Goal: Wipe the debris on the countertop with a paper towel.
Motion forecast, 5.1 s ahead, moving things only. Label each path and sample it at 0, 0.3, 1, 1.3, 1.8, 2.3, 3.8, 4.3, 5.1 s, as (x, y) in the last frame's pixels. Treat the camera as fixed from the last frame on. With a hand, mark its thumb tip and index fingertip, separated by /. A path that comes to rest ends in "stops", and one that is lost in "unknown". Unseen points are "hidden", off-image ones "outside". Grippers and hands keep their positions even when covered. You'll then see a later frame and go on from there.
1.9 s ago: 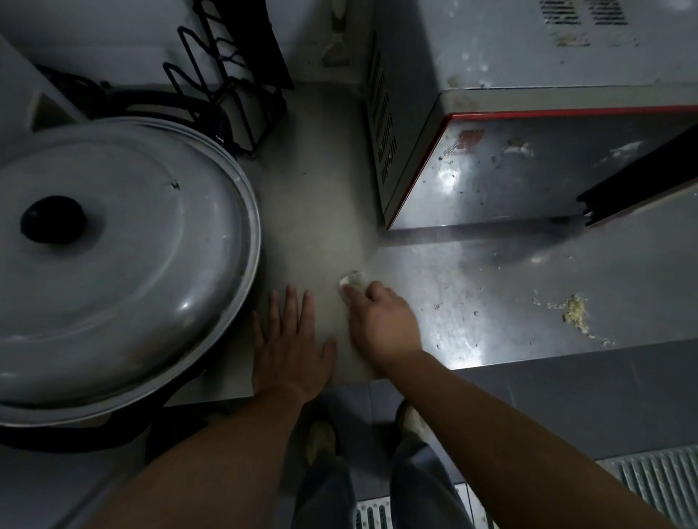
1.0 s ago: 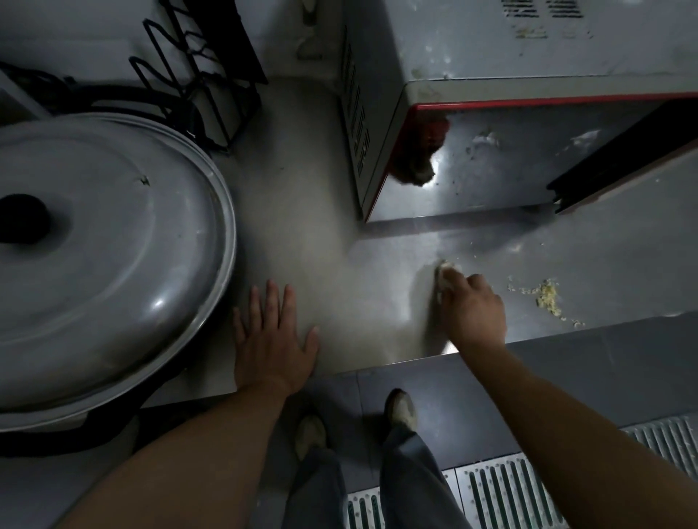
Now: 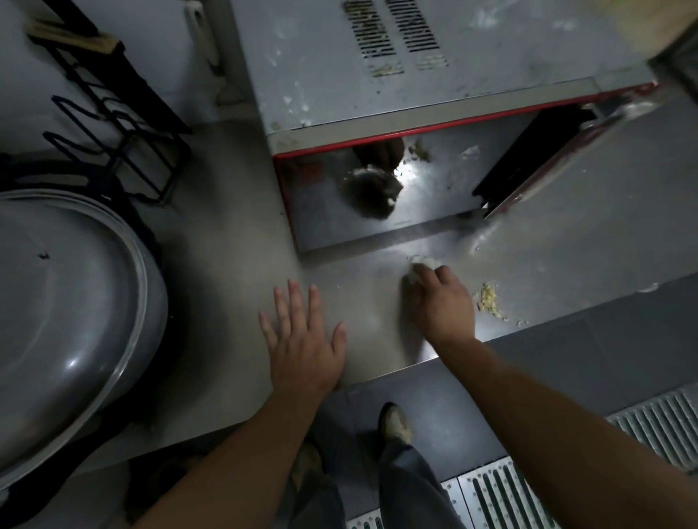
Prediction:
crumpled white paper towel: (419, 270) (311, 274) (427, 265) (388, 245) (489, 246) (520, 234) (539, 230) (461, 275) (545, 285)
left hand: (338, 325)/(309, 288) (322, 347)/(291, 321) (351, 331)/(318, 306) (374, 308)/(347, 277) (390, 300)/(361, 266) (397, 293)/(365, 261) (394, 295)/(374, 263) (393, 297)/(375, 269) (396, 306)/(389, 286)
right hand: (417, 289)/(419, 273) (312, 301)/(308, 277) (427, 279)/(428, 267) (389, 256)/(386, 239) (490, 247)/(491, 241) (526, 244)/(525, 234) (545, 234)/(543, 226) (483, 287)/(461, 274) (558, 292)/(545, 279)

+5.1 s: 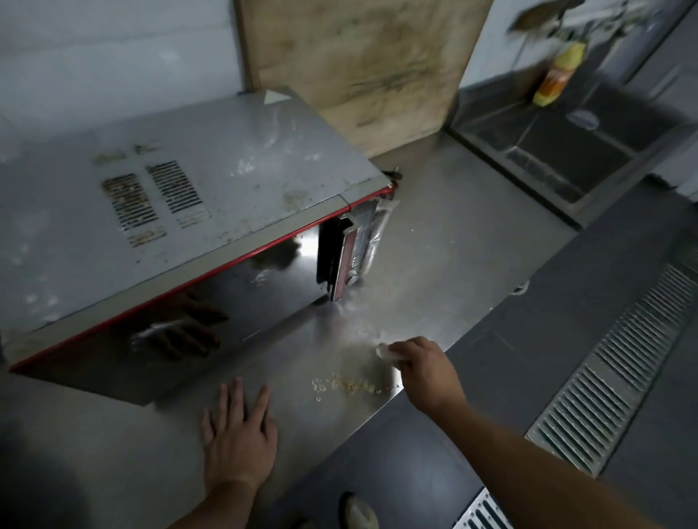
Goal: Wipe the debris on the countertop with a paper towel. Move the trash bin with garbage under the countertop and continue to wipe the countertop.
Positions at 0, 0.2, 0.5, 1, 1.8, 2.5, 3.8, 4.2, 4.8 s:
crumpled white paper towel: (388, 353) (402, 362) (439, 391) (594, 435) (695, 385) outside (584, 270) (557, 287) (544, 294)
left hand: (267, 420)/(262, 397) (278, 433)/(272, 401) (332, 416)/(331, 383) (504, 401)/(502, 362) (623, 344)/(602, 337) (654, 268)/(636, 264) (552, 264)/(541, 267) (512, 281)/(499, 279) (500, 273)/(491, 268)
right hand: (398, 356)/(388, 347) (415, 381)/(404, 357) (453, 396)/(445, 382) (592, 431)/(608, 446) (695, 377)/outside outside (590, 272)/(586, 273) (561, 288)/(558, 288) (548, 295)/(545, 295)

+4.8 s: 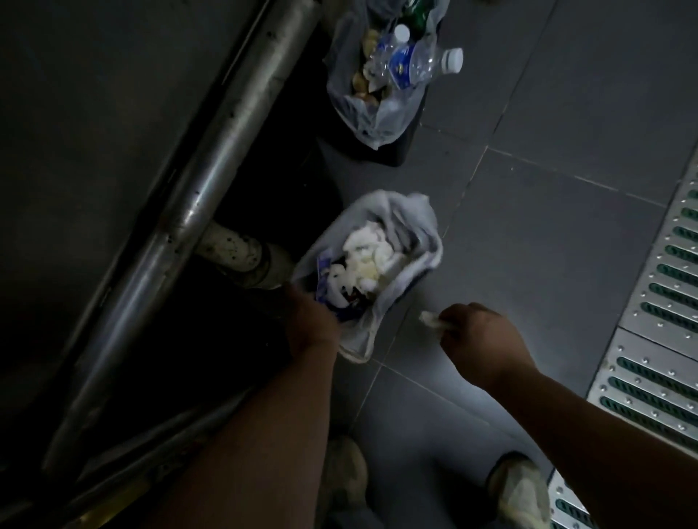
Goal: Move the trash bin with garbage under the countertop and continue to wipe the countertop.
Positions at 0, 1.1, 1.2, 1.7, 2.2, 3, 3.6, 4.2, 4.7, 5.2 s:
crumpled white paper towel: (434, 322) (452, 335) (452, 337) (447, 330) (437, 331) (553, 268) hidden hidden hidden hidden
small lined trash bin with paper waste: (369, 270) (392, 291) (392, 290) (392, 289) (395, 289) (446, 339) hidden hidden hidden hidden
left hand: (312, 294)/(292, 283) (331, 318)/(304, 288) (332, 317)/(305, 288) (331, 314)/(310, 294) (336, 317)/(306, 288) (363, 379)/(340, 329) unknown
right hand: (442, 328)/(439, 319) (458, 339)/(451, 324) (460, 342)/(452, 326) (452, 335)/(447, 327) (440, 336)/(435, 326) (575, 284)/(549, 261) unknown

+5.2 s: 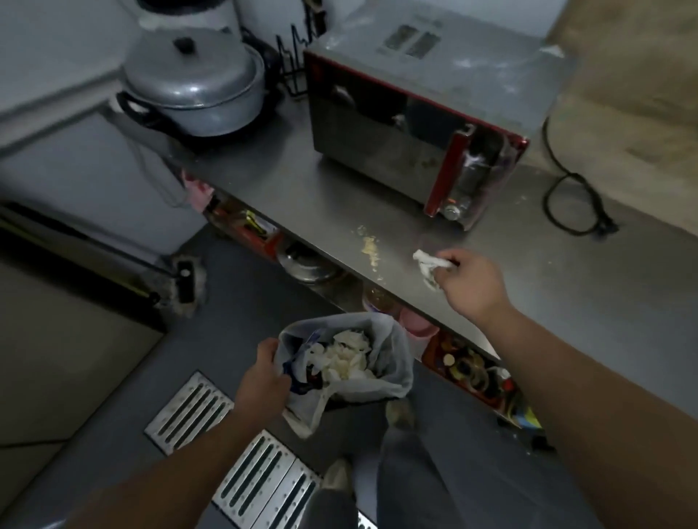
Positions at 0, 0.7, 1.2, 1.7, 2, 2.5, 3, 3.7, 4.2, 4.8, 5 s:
crumpled white paper towel: (430, 266) (394, 221) (390, 228) (374, 217) (363, 238) (365, 256) (375, 277) (356, 252) (373, 223) (341, 216) (333, 183)
small lined trash bin with paper waste: (344, 363) (353, 332) (347, 330) (355, 305) (356, 300) (354, 304) (353, 305) (355, 306) (359, 305) (344, 296) (326, 287)
left hand: (286, 361)/(282, 347) (300, 343)/(293, 326) (297, 325)/(303, 306) (314, 300)/(317, 282) (324, 293)/(323, 275) (319, 301)/(319, 282) (320, 302)/(321, 284) (321, 301)/(324, 283) (320, 301)/(321, 282) (305, 293)/(309, 275) (289, 281)/(291, 266)
right hand: (439, 266)/(433, 260) (399, 219)/(395, 218) (392, 226)/(392, 225) (380, 220)/(375, 212) (372, 247)/(361, 235) (377, 261)/(364, 253) (385, 288)/(377, 274) (364, 264)/(357, 251) (380, 229)/(375, 218) (346, 220)/(343, 210) (338, 184)/(339, 174)

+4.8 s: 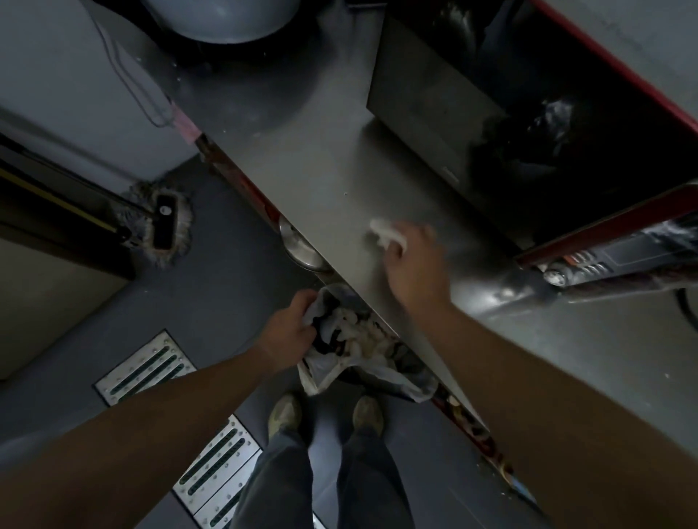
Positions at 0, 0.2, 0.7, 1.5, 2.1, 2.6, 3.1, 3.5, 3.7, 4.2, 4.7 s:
crumpled white paper towel: (387, 233) (384, 170) (310, 269) (378, 358) outside outside outside outside outside outside outside
small lined trash bin with paper waste: (361, 345) (331, 319) (290, 294) (348, 361) outside outside outside outside outside outside outside
left hand: (307, 328)/(317, 299) (287, 304)/(294, 279) (289, 285)/(294, 260) (306, 328)/(315, 306) outside outside outside outside outside outside outside
right hand: (394, 244)/(393, 223) (392, 174)/(396, 156) (330, 286)/(314, 268) (386, 382)/(375, 354) outside outside outside outside outside outside outside

